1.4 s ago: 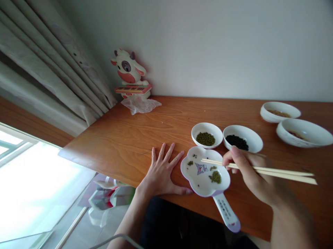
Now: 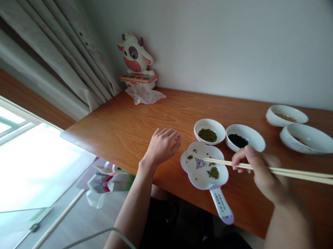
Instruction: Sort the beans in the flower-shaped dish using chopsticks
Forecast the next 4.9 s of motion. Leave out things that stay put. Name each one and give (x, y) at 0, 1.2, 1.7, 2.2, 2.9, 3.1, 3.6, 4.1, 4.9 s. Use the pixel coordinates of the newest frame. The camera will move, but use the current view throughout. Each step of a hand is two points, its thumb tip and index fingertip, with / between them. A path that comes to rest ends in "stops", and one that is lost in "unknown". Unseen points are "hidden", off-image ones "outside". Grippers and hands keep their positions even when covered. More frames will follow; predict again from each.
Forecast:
pair of wooden chopsticks: (268, 170) (247, 176) (236, 196) (234, 193) (246, 168) (244, 166) (240, 162) stops
left hand: (180, 139)/(178, 142) (185, 148)/(179, 159) (187, 149)/(180, 160) (187, 150)/(181, 160) (187, 148)/(180, 159) stops
right hand: (246, 152)/(235, 167) (225, 157)/(217, 165) (217, 174)/(217, 181) (217, 170)/(217, 177) (241, 150)/(219, 164) (244, 149)/(221, 163) (241, 145)/(219, 155) (251, 147)/(222, 161) (247, 148)/(219, 161)

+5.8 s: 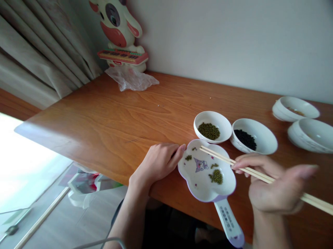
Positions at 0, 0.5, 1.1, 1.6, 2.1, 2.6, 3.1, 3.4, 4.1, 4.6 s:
pair of wooden chopsticks: (267, 178) (292, 176) (289, 191) (285, 190) (285, 189) (292, 190) (293, 187) (291, 185) (316, 178) outside
right hand: (312, 174)/(241, 171) outside/(284, 178) (280, 168)/(235, 183) (275, 167)/(235, 183) (273, 164)/(234, 184) (322, 171)/(255, 188) (308, 164)/(248, 180) (304, 161)/(247, 180) unknown

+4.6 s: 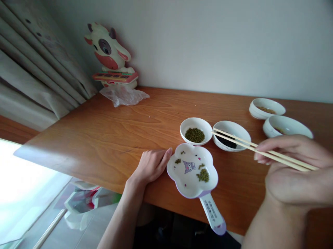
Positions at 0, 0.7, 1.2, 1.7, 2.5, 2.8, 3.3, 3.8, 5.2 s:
pair of wooden chopsticks: (269, 153) (308, 178) (258, 170) (244, 184) (249, 185) (237, 175) (232, 159) (225, 165) (230, 170)
left hand: (171, 152)/(164, 165) (175, 144)/(165, 157) (175, 147)/(171, 153) unknown
right hand: (277, 149)/(232, 149) (259, 147)/(246, 163) (206, 152)/(212, 168) (202, 160)/(213, 175) (210, 161)/(217, 179) (205, 155)/(210, 171) (209, 146)/(205, 160) (212, 153)/(202, 165) (211, 152)/(203, 166)

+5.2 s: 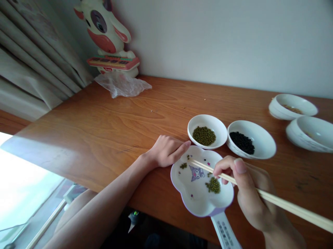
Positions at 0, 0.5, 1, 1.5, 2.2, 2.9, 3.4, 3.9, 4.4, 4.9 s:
pair of wooden chopsticks: (262, 194) (265, 193) (267, 196) (259, 187) (264, 190) (273, 196) (286, 197) (278, 193) (267, 192) (267, 192)
right hand: (233, 165)/(218, 179) (236, 164)/(216, 180) (240, 165)/(218, 179) (239, 161)/(217, 177) (249, 163)/(218, 180) (253, 166)/(221, 181) (305, 176)/(250, 193) (245, 163)/(225, 184) (243, 164)/(216, 183) (244, 161)/(217, 184)

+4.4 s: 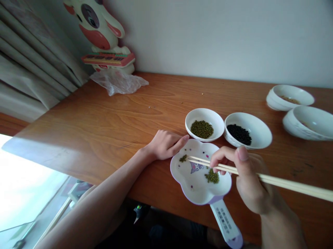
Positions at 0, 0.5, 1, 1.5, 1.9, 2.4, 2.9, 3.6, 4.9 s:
pair of wooden chopsticks: (261, 177) (260, 176) (265, 174) (264, 173) (264, 171) (264, 169) (266, 170) (267, 168) (300, 159)
right hand: (238, 152)/(213, 172) (239, 149)/(214, 173) (268, 150)/(230, 173) (245, 147)/(218, 169) (255, 147)/(222, 168) (248, 143)/(219, 163) (260, 145)/(221, 165) (264, 143)/(225, 164) outside/(268, 141)

